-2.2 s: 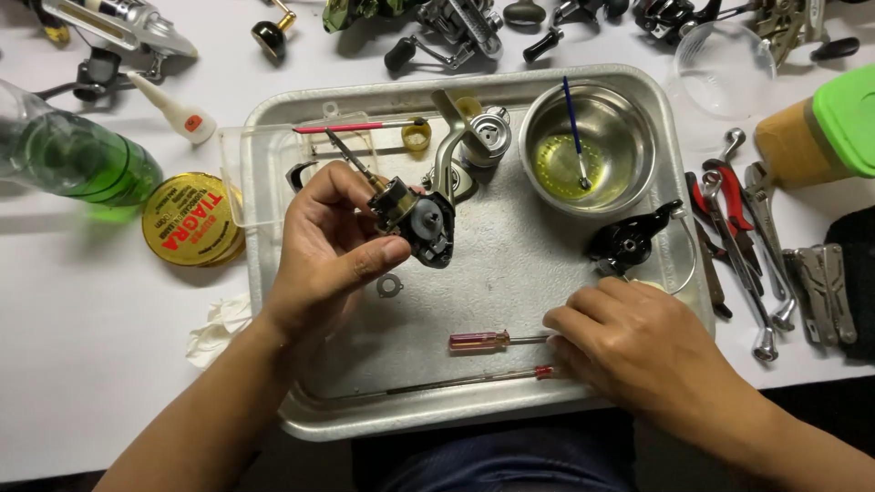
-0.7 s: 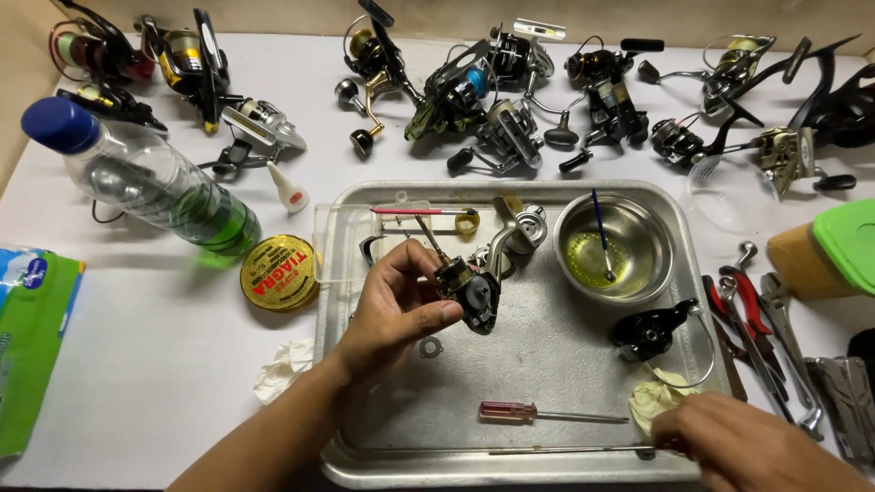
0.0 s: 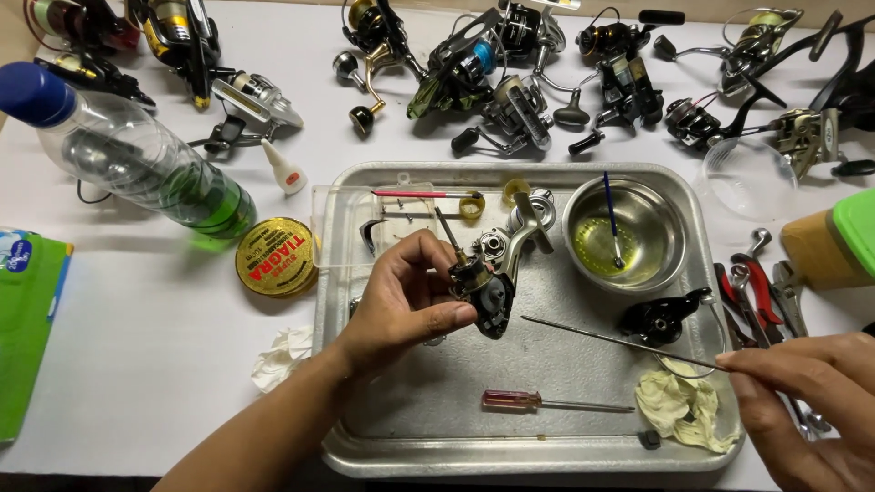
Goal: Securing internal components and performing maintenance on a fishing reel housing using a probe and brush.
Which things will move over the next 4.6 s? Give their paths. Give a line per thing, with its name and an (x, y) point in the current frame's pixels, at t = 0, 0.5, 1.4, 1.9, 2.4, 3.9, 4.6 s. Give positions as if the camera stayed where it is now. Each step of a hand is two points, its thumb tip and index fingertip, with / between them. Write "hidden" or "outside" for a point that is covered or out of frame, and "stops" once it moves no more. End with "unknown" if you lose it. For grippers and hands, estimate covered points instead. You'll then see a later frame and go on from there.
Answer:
long thin red-handled screwdriver: (654, 351) (640, 352) (472, 330) (466, 364) (635, 477) (489, 307) (565, 236)
right hand: (741, 375)/(721, 360) (716, 368)/(702, 357) (513, 352)/(519, 334) (520, 353)/(513, 339) outside (519, 330)/(518, 317) (545, 321)/(543, 322)

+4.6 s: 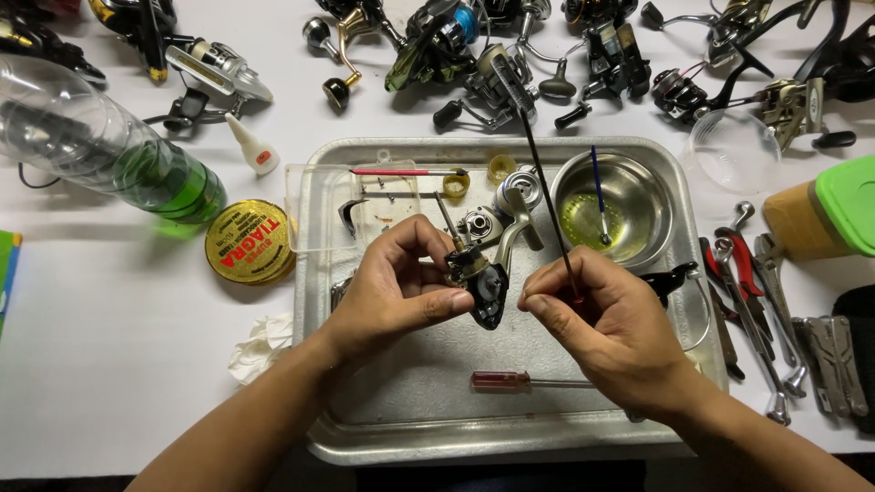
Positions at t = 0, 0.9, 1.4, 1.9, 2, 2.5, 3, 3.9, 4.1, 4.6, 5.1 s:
long thin red-handled screwdriver: (552, 212) (562, 222) (538, 267) (513, 259) (511, 240) (519, 235) (510, 235) (516, 221) stops
right hand: (532, 302)/(531, 303) (506, 309)/(523, 303) (514, 314)/(517, 303) (502, 304)/(503, 302) (500, 302)/(500, 303) (496, 296)/(495, 299) (489, 301)/(493, 302) (493, 300)/(498, 303) stops

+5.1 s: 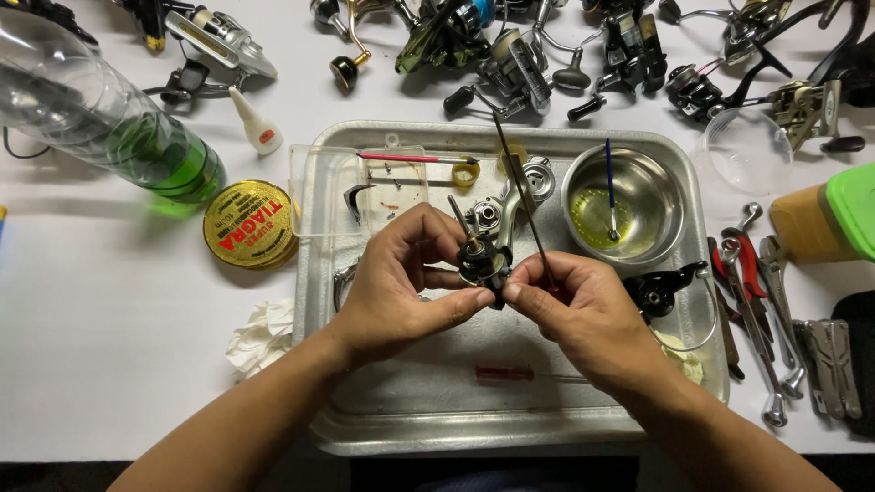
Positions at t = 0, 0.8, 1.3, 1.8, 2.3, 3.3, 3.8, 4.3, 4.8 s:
long thin red-handled screwdriver: (528, 209) (531, 208) (537, 206) (543, 205) (538, 204) (564, 206) (656, 263) (637, 313) (595, 322)
left hand: (487, 298)/(450, 257) (485, 291)/(445, 259) (482, 289)/(450, 244) (485, 294)/(466, 241) (485, 295)/(464, 243) (477, 289)/(461, 242) (468, 279)/(457, 230) (458, 268)/(448, 220) (475, 285)/(452, 235)
right hand: (503, 287)/(512, 298) (504, 288)/(511, 295) (504, 293)/(511, 291) (504, 299)/(513, 295) (500, 299)/(512, 298) (545, 267)/(528, 288) (666, 321)/(631, 301) (669, 351)/(659, 316) (652, 344)/(651, 325)

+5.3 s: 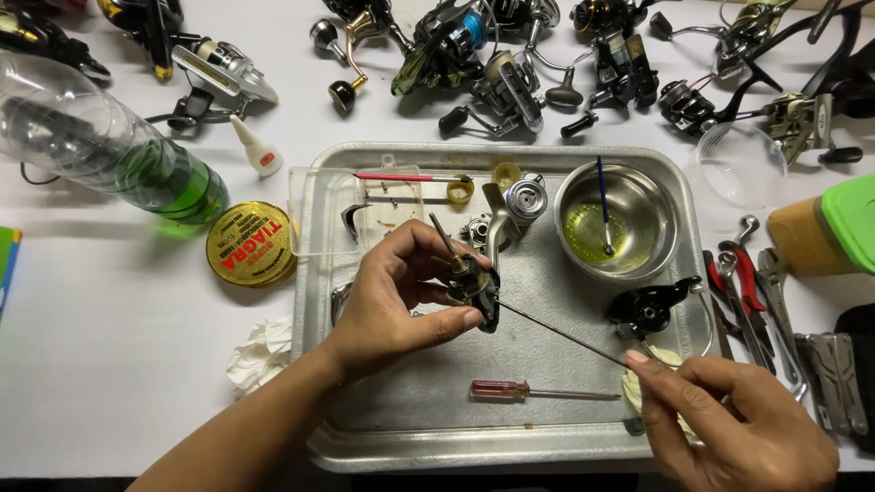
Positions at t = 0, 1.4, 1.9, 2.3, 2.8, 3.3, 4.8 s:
open fishing reel housing: (479, 284) (443, 251) (446, 256) (451, 258) (451, 257) (477, 286) (486, 306)
long thin red-handled screwdriver: (585, 346) (565, 325) (564, 328) (562, 327) (562, 330) (621, 364) (600, 350)
tiny screw: hidden (487, 301) (487, 301) (487, 301) (489, 303) (510, 340) (481, 339)
left hand: (479, 319)/(447, 268) (437, 267)/(412, 225) (440, 274)/(417, 229) (445, 276)/(424, 231) (447, 277)/(424, 233) (469, 303)/(459, 257) (476, 319)/(472, 271)
right hand: (672, 359)/(661, 357) (621, 352)/(606, 327) (619, 354)/(606, 332) (617, 355)/(602, 333) (619, 354)/(604, 336) (701, 386)/(683, 356) (683, 362)/(661, 333)

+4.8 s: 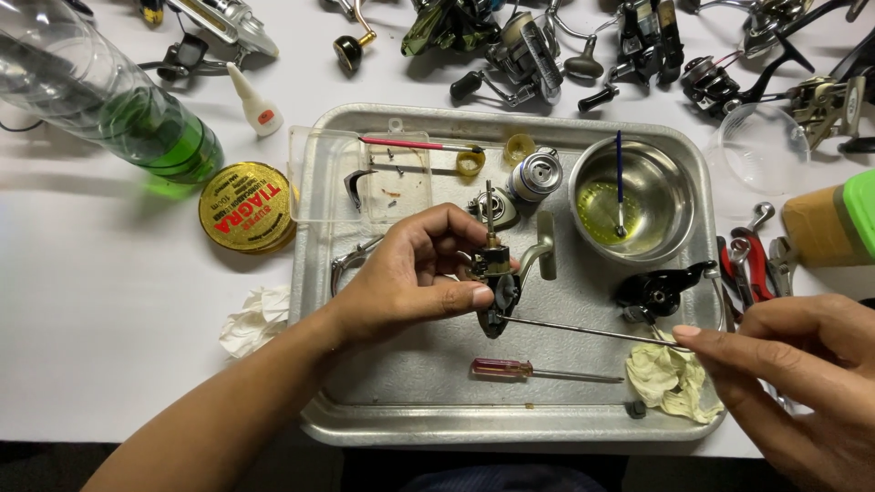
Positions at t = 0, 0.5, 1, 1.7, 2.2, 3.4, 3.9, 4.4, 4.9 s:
open fishing reel housing: (498, 284) (498, 285) (498, 285) (498, 284) (498, 284) (493, 259) (515, 292) (507, 284) (514, 307)
long thin red-handled screwdriver: (615, 335) (615, 330) (617, 333) (633, 327) (620, 332) (569, 349) (570, 348) (538, 358) (572, 355)
left hand: (488, 297)/(484, 247) (488, 296)/(483, 248) (488, 296)/(484, 247) (488, 295)/(479, 248) (490, 298)/(479, 248) (494, 289)/(479, 241) (504, 316)/(518, 286) (491, 290)/(492, 249) (496, 308)/(517, 271)
right hand: (703, 350)/(683, 319) (698, 346)/(681, 313) (698, 347)/(683, 317) (717, 344)/(703, 314) (695, 348)/(685, 319) (624, 372)/(614, 351) (616, 368)/(607, 351) (576, 380)/(579, 364) (548, 224)/(528, 202)

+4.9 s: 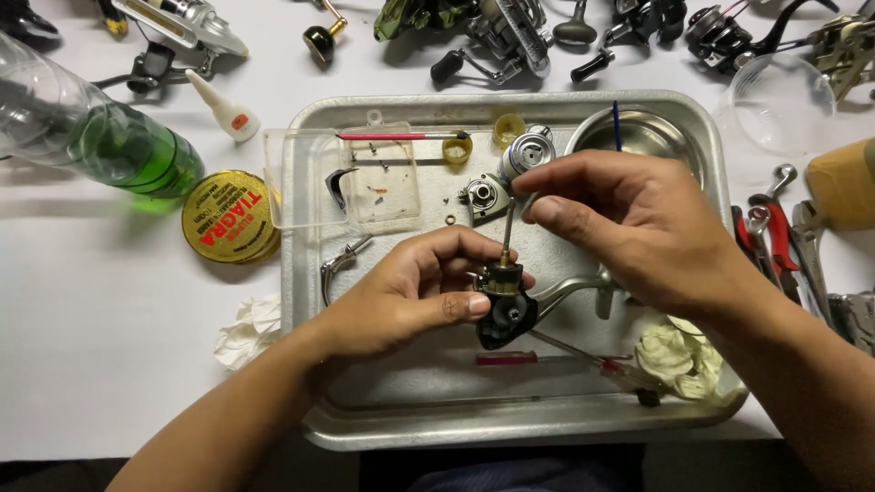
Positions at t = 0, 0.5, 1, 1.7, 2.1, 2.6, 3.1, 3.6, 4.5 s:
open fishing reel housing: (506, 302) (507, 305) (505, 304) (483, 265) (476, 246) (473, 251) (485, 264) stops
tiny screw: hidden hidden hidden hidden (495, 291) (507, 291) (519, 292) hidden hidden
left hand: (485, 304)/(507, 262) (487, 307)/(508, 263) (486, 307)/(510, 260) (461, 264)/(476, 220) (453, 250)/(460, 200) (459, 265)/(453, 211) (481, 304)/(445, 244) (486, 309)/(445, 250) (489, 314)/(445, 255)
right hand: (536, 211)/(515, 187) (511, 218)/(501, 220) (506, 213)/(504, 224) (644, 144)/(647, 129) (520, 302)/(524, 295) (507, 275)/(521, 288) (525, 290)/(521, 295) (513, 293)/(511, 293) (512, 293)/(518, 293)

